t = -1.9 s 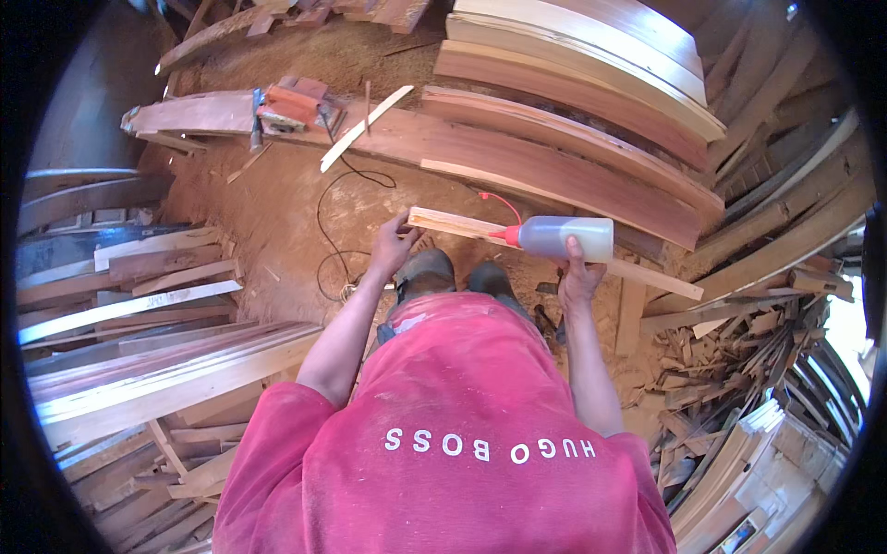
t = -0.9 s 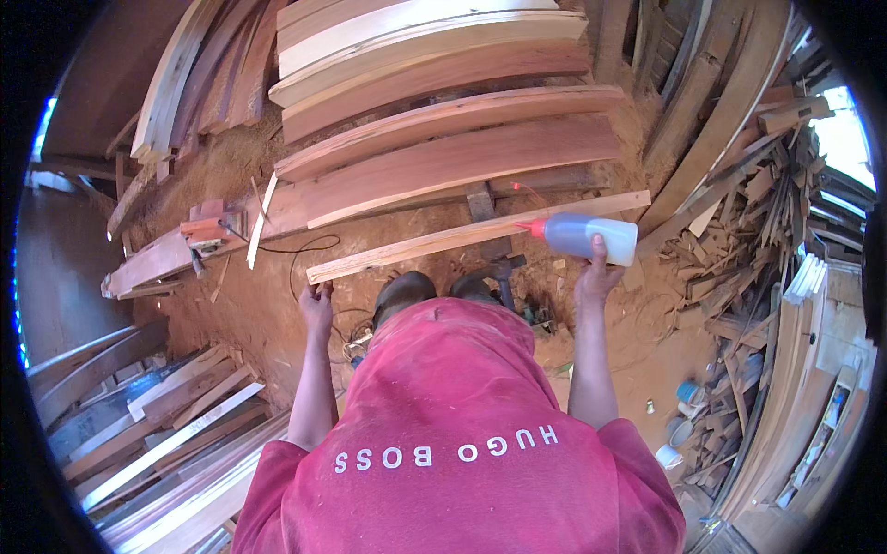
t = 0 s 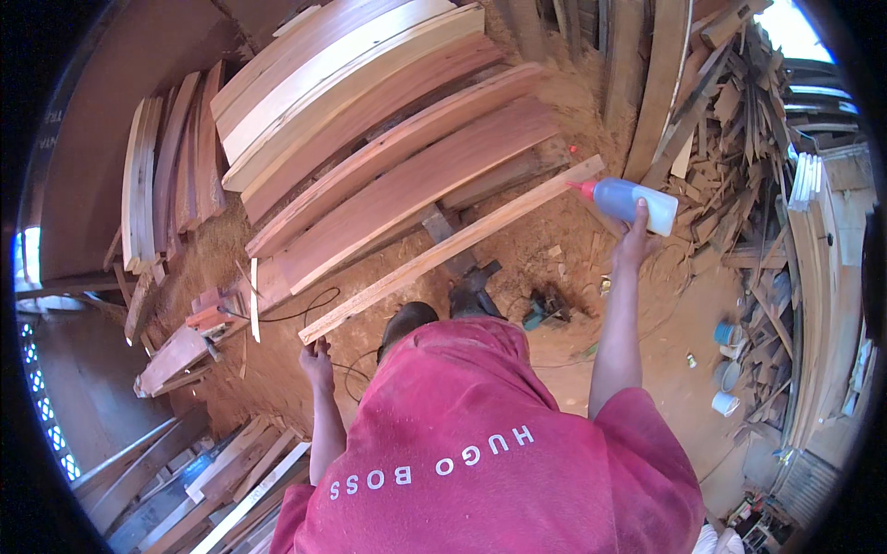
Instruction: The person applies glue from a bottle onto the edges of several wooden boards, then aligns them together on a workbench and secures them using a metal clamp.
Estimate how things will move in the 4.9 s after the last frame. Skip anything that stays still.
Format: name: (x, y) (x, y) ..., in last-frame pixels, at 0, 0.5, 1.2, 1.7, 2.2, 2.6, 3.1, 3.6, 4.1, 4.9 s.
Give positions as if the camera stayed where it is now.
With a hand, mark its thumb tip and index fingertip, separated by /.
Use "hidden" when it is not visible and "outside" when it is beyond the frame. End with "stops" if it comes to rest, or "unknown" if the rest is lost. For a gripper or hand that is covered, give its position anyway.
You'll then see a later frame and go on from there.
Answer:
glue bottle with red cap: (628, 202) (649, 193) (633, 197) (573, 176) (423, 193) (400, 208) (432, 259) (432, 261) (419, 286) (192, 270)
left hand: (321, 337)/(318, 334) (320, 337)/(318, 334) (323, 337)/(318, 333) (395, 321)/(388, 313) (467, 233)/(433, 176) (436, 252)/(424, 187) (449, 303)/(448, 238) (444, 313)/(451, 240) (425, 334)/(451, 249) (218, 269)/(195, 247)
right hand: (641, 202)/(651, 200) (662, 192)/(670, 193) (657, 213)/(637, 198) (604, 189)/(560, 164) (486, 191)/(421, 196) (520, 131)/(503, 122) (464, 113)/(449, 95) (462, 140)/(447, 119) (454, 162)/(430, 143) (537, 165)/(532, 142)

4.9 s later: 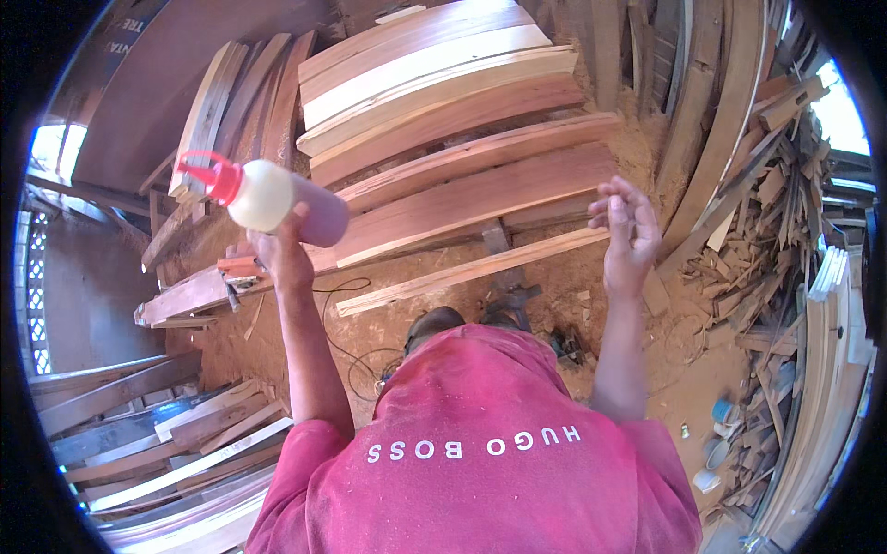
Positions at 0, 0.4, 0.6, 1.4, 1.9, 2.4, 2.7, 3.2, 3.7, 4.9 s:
glue bottle with red cap: (277, 199) (234, 260) (254, 261) (297, 253) (287, 246) stops
left hand: (302, 208)/(277, 183) (258, 249)/(230, 250) (274, 250)/(250, 252) (317, 252)/(292, 250) (308, 245)/(283, 245) (302, 244)/(271, 244) (302, 296)/(289, 297) (386, 349)/(386, 358) (379, 340)/(378, 342) (357, 318)/(345, 308)
right hand: (615, 199)/(614, 180) (573, 218)/(570, 205) (556, 222)/(552, 210) (531, 248)/(533, 236) (519, 249)/(521, 237) (518, 252)/(518, 240) (511, 251)/(510, 239) (518, 235)/(517, 223) (547, 289)/(552, 292) (547, 258)/(545, 249)

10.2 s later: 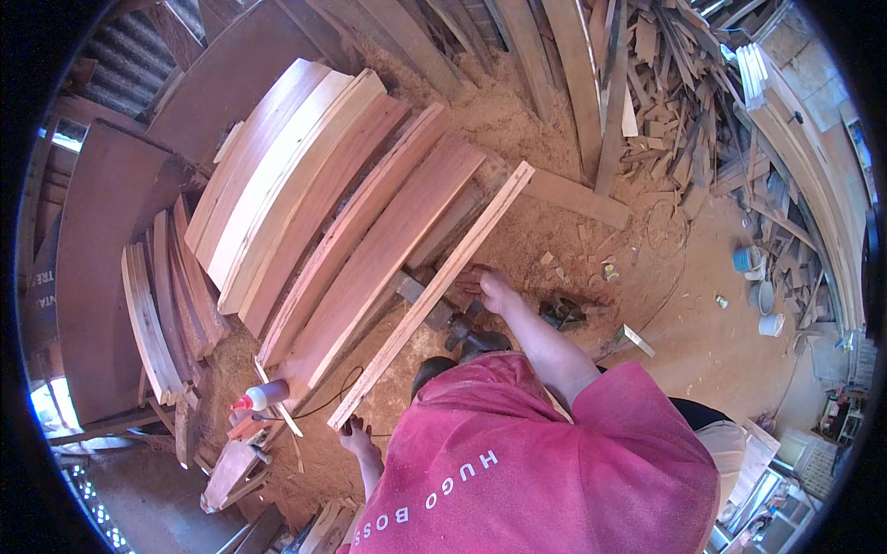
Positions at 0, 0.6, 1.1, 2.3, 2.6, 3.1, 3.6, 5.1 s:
right hand: (471, 270)/(463, 269) (470, 273)/(462, 271) (469, 272)/(461, 273) (469, 272)/(461, 270) (467, 272)/(460, 269) (466, 272)/(460, 267) (468, 274)/(462, 268) (483, 257)/(476, 255)

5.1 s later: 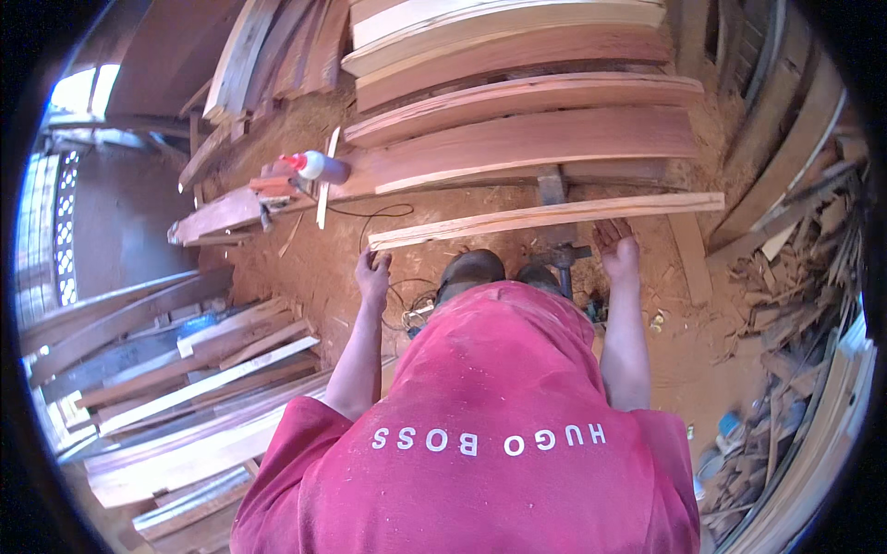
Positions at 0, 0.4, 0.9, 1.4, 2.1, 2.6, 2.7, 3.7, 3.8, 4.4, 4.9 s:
left hand: (387, 257)/(377, 247) (394, 258)/(382, 243) (396, 259)/(383, 246) (384, 275)/(376, 260) (395, 265)/(384, 254) (385, 279)/(385, 280) (386, 284)/(386, 288) (380, 290)/(374, 279) (371, 290)/(365, 281) (255, 235)/(255, 230) (297, 109)/(296, 99)
right hand: (620, 220)/(614, 213) (613, 219)/(607, 212) (612, 218)/(607, 214) (615, 220)/(606, 214) (612, 223)/(603, 214) (610, 222)/(605, 214) (608, 221)/(603, 212) (629, 240)/(624, 233) (639, 252)/(636, 247) (594, 276)/(609, 266) (480, 170)/(511, 155)

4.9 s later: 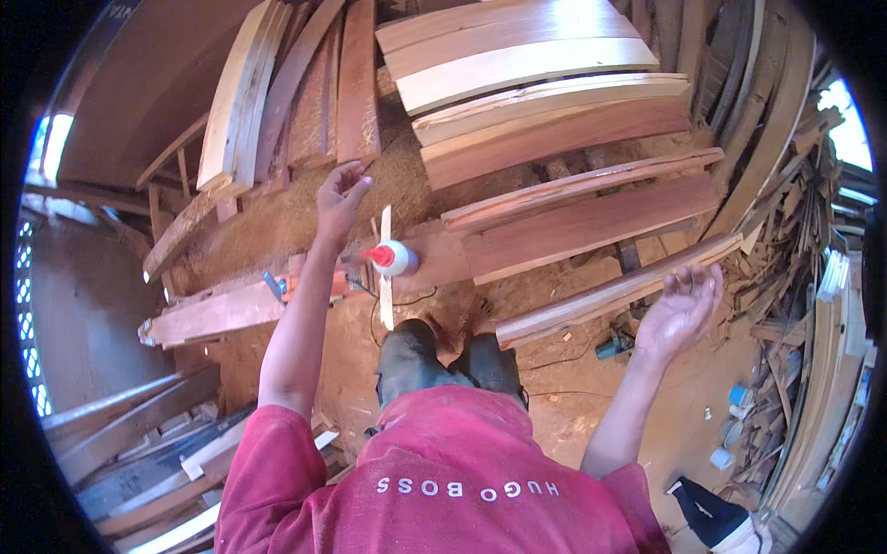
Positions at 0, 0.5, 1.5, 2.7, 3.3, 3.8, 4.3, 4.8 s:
pale cream wooden board: (552, 101) (552, 101) (552, 101) (552, 101) (553, 110) (546, 103) (549, 129) (546, 123)
reddish board with pale stripe: (557, 134) (560, 146) (556, 149) (554, 154) (538, 137) stops
left hand: (367, 180)/(360, 167) (451, 159)/(457, 166) (458, 163)/(452, 166) (465, 174)/(454, 177) (449, 148)/(432, 127) (449, 127)/(444, 119) (448, 133)/(450, 137) (443, 131)/(446, 137)
right hand: (714, 282)/(716, 266) (667, 279)/(673, 263) (606, 305)/(611, 294) (580, 253)/(583, 245) (592, 217)/(596, 211) (561, 117)/(562, 118) (560, 115)/(574, 125) (566, 111)/(581, 123)

